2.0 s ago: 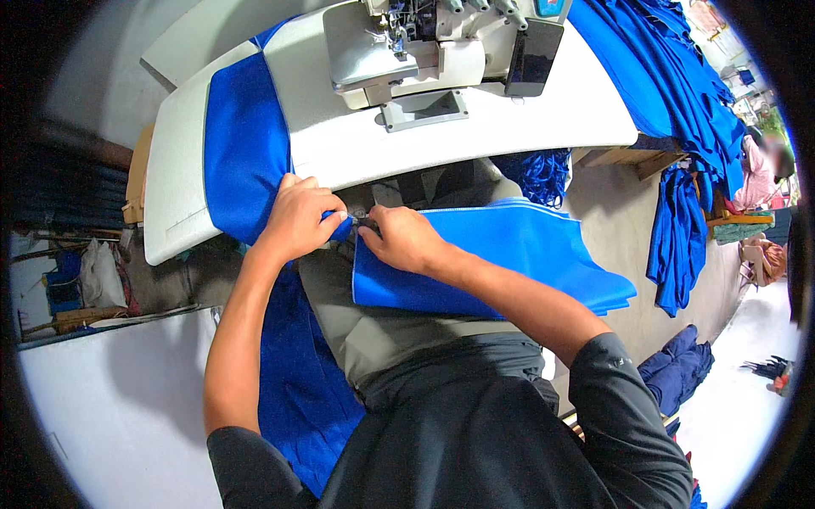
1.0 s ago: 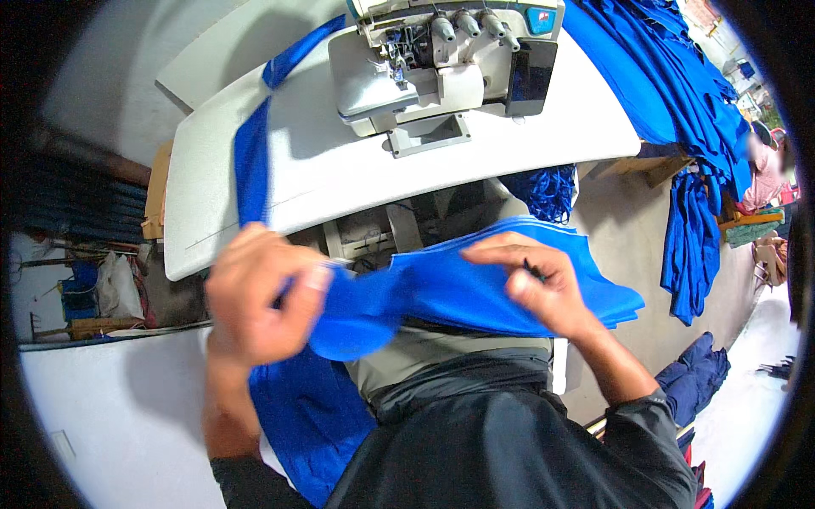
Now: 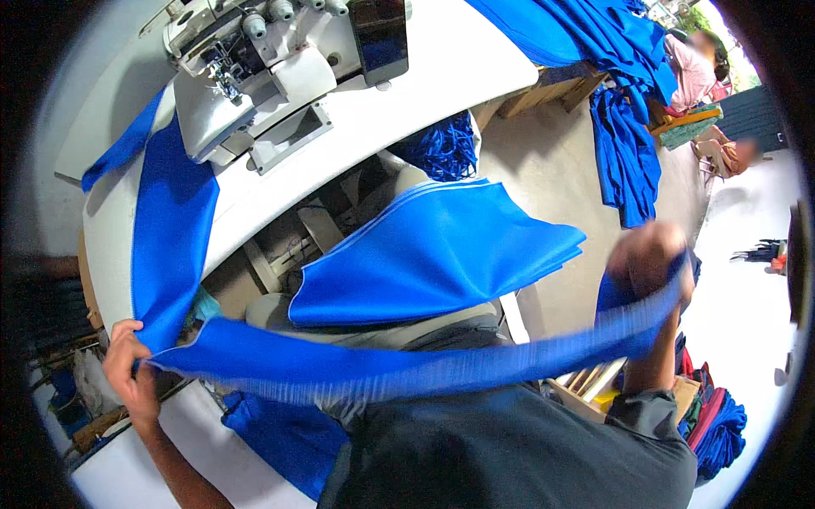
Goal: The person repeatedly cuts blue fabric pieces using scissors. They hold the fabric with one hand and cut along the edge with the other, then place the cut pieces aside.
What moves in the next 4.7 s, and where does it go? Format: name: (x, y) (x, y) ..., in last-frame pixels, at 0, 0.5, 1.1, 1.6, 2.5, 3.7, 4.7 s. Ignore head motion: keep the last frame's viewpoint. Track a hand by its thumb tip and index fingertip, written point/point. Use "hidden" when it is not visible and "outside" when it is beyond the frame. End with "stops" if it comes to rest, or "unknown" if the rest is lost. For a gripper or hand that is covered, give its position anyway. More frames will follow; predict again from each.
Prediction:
small black thread snips: hidden hidden hidden (294, 253) (286, 256) (403, 298) (465, 282)
blue fabric sleeve piece: (407, 369) (407, 261) (384, 265) stops
blue fabric sleeve piece: (172, 229) (191, 197) (186, 198) (188, 198) (188, 200) (215, 224) (280, 231)
left hand: (148, 349)/(143, 359) (263, 272)/(257, 269) (253, 267)/(250, 266) (260, 268)/(256, 266) (262, 267)/(257, 266) (283, 315)/(285, 311) (384, 297)/(379, 282)
right hand: (673, 274)/(645, 274) (519, 204)/(519, 198) (489, 152)/(494, 168) (289, 266)/(307, 254) (283, 265)/(299, 255) (402, 310)/(399, 291) (464, 287)/(459, 271)

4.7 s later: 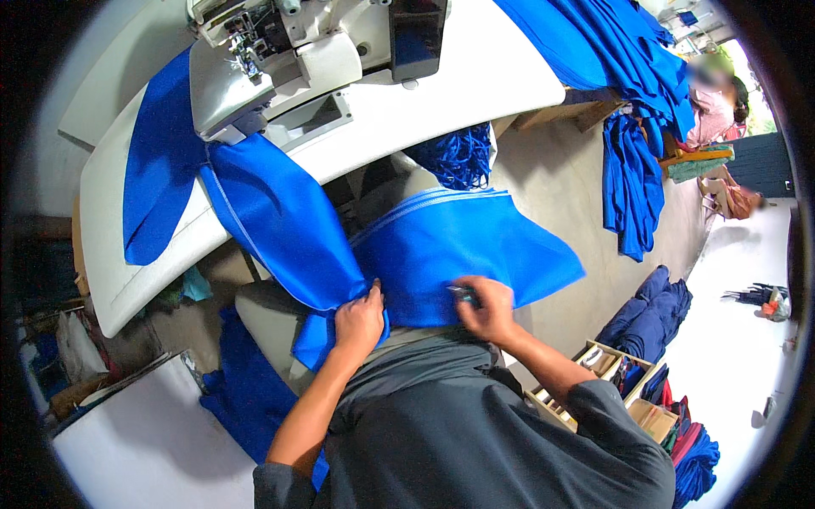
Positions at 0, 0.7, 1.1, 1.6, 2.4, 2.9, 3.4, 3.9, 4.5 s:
small black thread snips: (463, 294) (539, 222) (537, 295) (608, 261) hidden hidden (532, 193) (302, 252) (280, 251)
blue fabric sleeve piece: (283, 223) (259, 232) (262, 310) hidden (449, 370) (417, 271) (391, 273) stops
blue fabric sleeve piece: (162, 159) (162, 159) (162, 159) (162, 159) (135, 179) (147, 189) (150, 202) (152, 206) (150, 212)
left hand: (380, 299)/(376, 283) (320, 298)/(319, 280) (463, 314)/(496, 251) (570, 219)/(592, 173) (173, 246)/(169, 274) (239, 246)/(226, 250) (239, 261)/(237, 257) (248, 258)/(245, 255) (251, 256)/(249, 255)
right hand: (462, 299)/(458, 282) (526, 220)/(521, 235) (534, 315)/(491, 261) (571, 277)/(575, 222) (632, 283)/(616, 269) (510, 213)/(513, 210) (519, 192)/(524, 190) (296, 264)/(310, 248) (281, 262)/(292, 246)

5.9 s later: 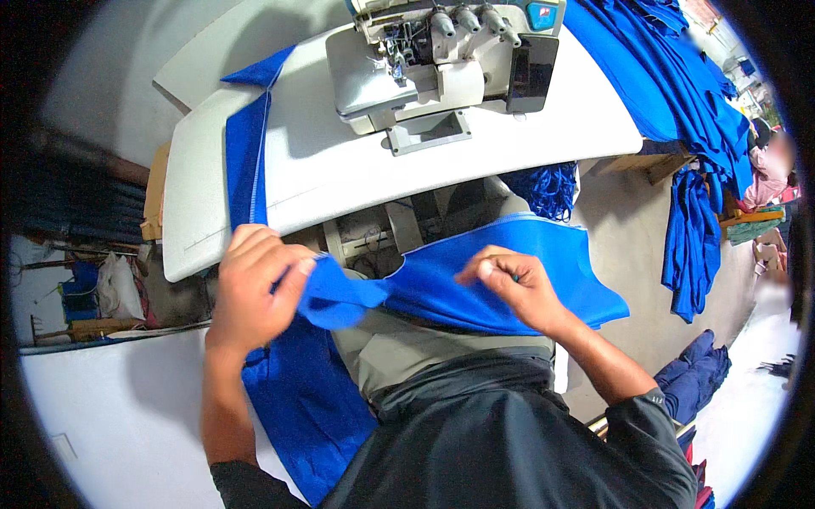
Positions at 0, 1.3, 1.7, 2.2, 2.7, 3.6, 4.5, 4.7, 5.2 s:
small black thread snips: hidden hidden (605, 224) (392, 246) (369, 242) (366, 241) (392, 252) (373, 248) (366, 243)
blue fabric sleeve piece: (312, 286) (496, 272) (489, 270) stops
blue fabric sleeve piece: (260, 70) (243, 165) (252, 163) (255, 168) stops
left hand: (309, 262)/(304, 259) (338, 223)/(320, 230) (344, 241)/(338, 237) stops
right hand: (470, 277)/(467, 277) (579, 252)/(584, 247) (594, 216)/(596, 226) (385, 254)/(401, 252) (367, 251)/(382, 246) (367, 248)/(382, 249) (386, 261)/(403, 260) (372, 257)/(388, 257) (366, 253)/(381, 254)

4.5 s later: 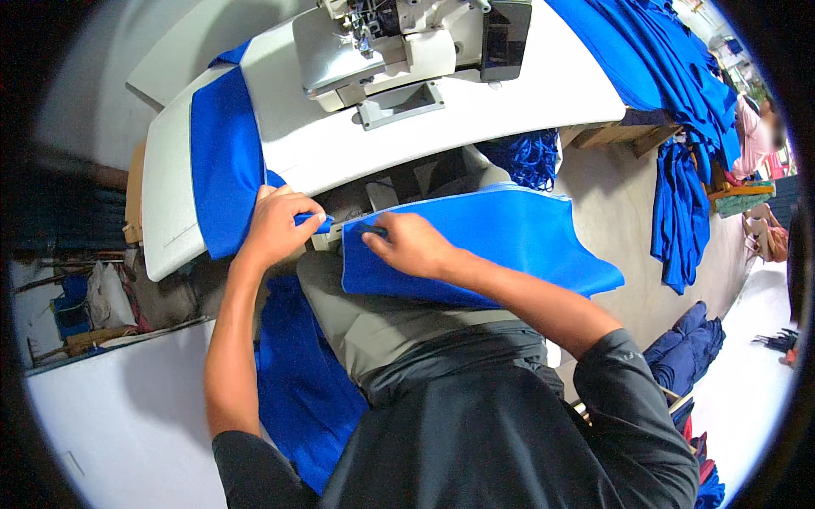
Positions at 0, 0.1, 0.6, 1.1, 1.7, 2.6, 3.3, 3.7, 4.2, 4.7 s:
small black thread snips: (373, 229) (353, 227) (346, 222) (509, 228) hidden hidden hidden (353, 216) (347, 215) (424, 241)
blue fabric sleeve piece: (227, 155) (229, 154) (228, 156) (199, 146) (475, 273) (476, 247) (462, 242) stops
blue fabric sleeve piece: (230, 55) (230, 55) (230, 55) (230, 55) (230, 55) (237, 144) (233, 151) (232, 156) (232, 155) (222, 158)
left hand: (321, 220)/(317, 217) (322, 219)/(318, 216) (323, 219)/(318, 217) (252, 231)/(249, 234) (472, 218)/(457, 216) (311, 201)/(293, 209) (317, 215)/(312, 211) (319, 214)/(314, 210) (321, 213)/(315, 210) (300, 223)/(291, 224)
right hand: (367, 238)/(386, 237) (352, 235)/(370, 235) (347, 232)/(363, 233) (477, 238)/(488, 260) (563, 305)/(555, 299) (567, 229)/(571, 225) (455, 190)/(452, 210) (354, 226)/(371, 220) (350, 225)/(364, 221) (410, 254)/(430, 250)

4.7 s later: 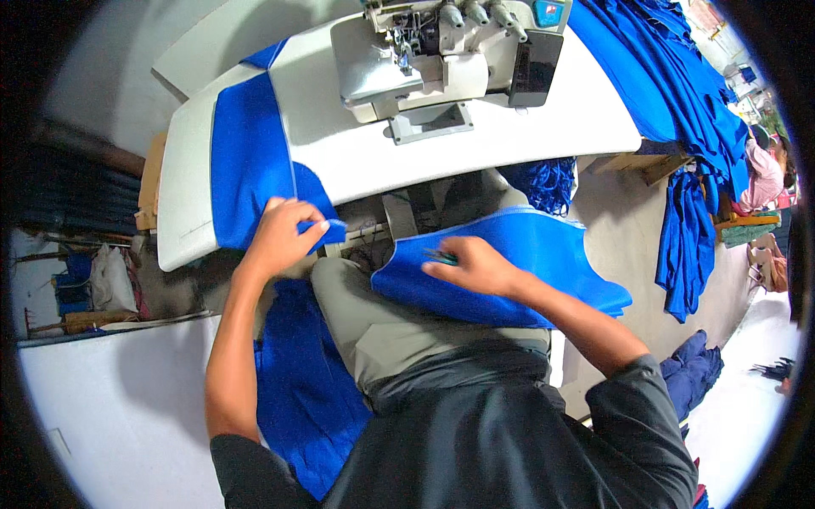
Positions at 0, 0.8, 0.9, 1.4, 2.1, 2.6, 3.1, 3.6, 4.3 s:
small black thread snips: (444, 257) hidden hidden hidden hidden (423, 227) (373, 220) (414, 247) (518, 305)
blue fabric sleeve piece: (253, 155) (462, 295) (510, 293) (553, 258) (505, 257) stops
blue fabric sleeve piece: (265, 56) (265, 56) (265, 56) (307, 105) (298, 117) (285, 127) (280, 130) (280, 129) (372, 175)
left hand: (326, 228)/(317, 228) (512, 241)/(496, 236) (441, 190)/(434, 202) (351, 181)/(326, 195) (351, 214)/(344, 212) (353, 215)/(347, 212) (354, 214)/(349, 211) (348, 210)/(342, 209) (501, 285)/(498, 278)
right hand: (431, 268)/(449, 265) (566, 338)/(569, 334) (621, 392)/(601, 383) (626, 249)/(622, 246) (590, 241)/(593, 244) (411, 229)/(425, 229) (371, 229)/(388, 227) (401, 257)/(417, 254) (481, 320)/(476, 296)

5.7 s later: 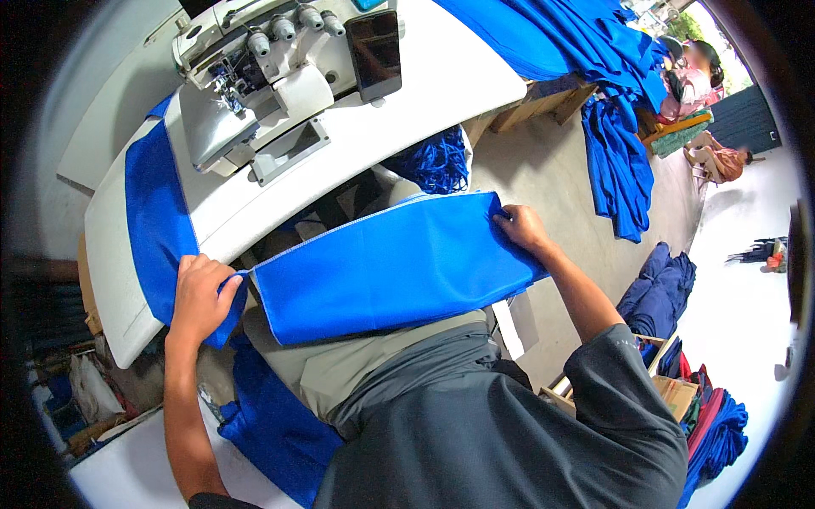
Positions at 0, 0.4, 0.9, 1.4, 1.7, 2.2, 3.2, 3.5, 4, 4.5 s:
small black thread snips: hidden hidden (302, 264) (270, 267) (281, 277) hidden hidden (508, 213) (508, 213) hidden
blue fabric sleeve piece: (159, 216) (159, 227) (156, 234) (156, 236) (154, 236) (193, 355) (423, 267) (397, 266) (394, 271) (380, 286)
blue fabric sleeve piece: (159, 108) (159, 108) (159, 108) (159, 108) (159, 108) (159, 108) (147, 212) (161, 224) stops
left hand: (239, 279)/(232, 277) (247, 275)/(244, 272) (250, 274)/(248, 271) (253, 273)/(251, 270) (251, 276)/(249, 271) (167, 332)/(170, 328) (196, 253)/(191, 278) (251, 262)/(237, 276) (248, 275)/(243, 274) (251, 274)/(247, 273)
right hand: (496, 220)/(501, 214) (500, 191)/(509, 194) (298, 274)/(313, 264) (272, 275)/(287, 267) (282, 287)/(297, 280) (393, 281)/(393, 296) (586, 199)/(578, 184) (504, 219)/(507, 212) (504, 214)/(508, 208) (342, 242)/(356, 247)

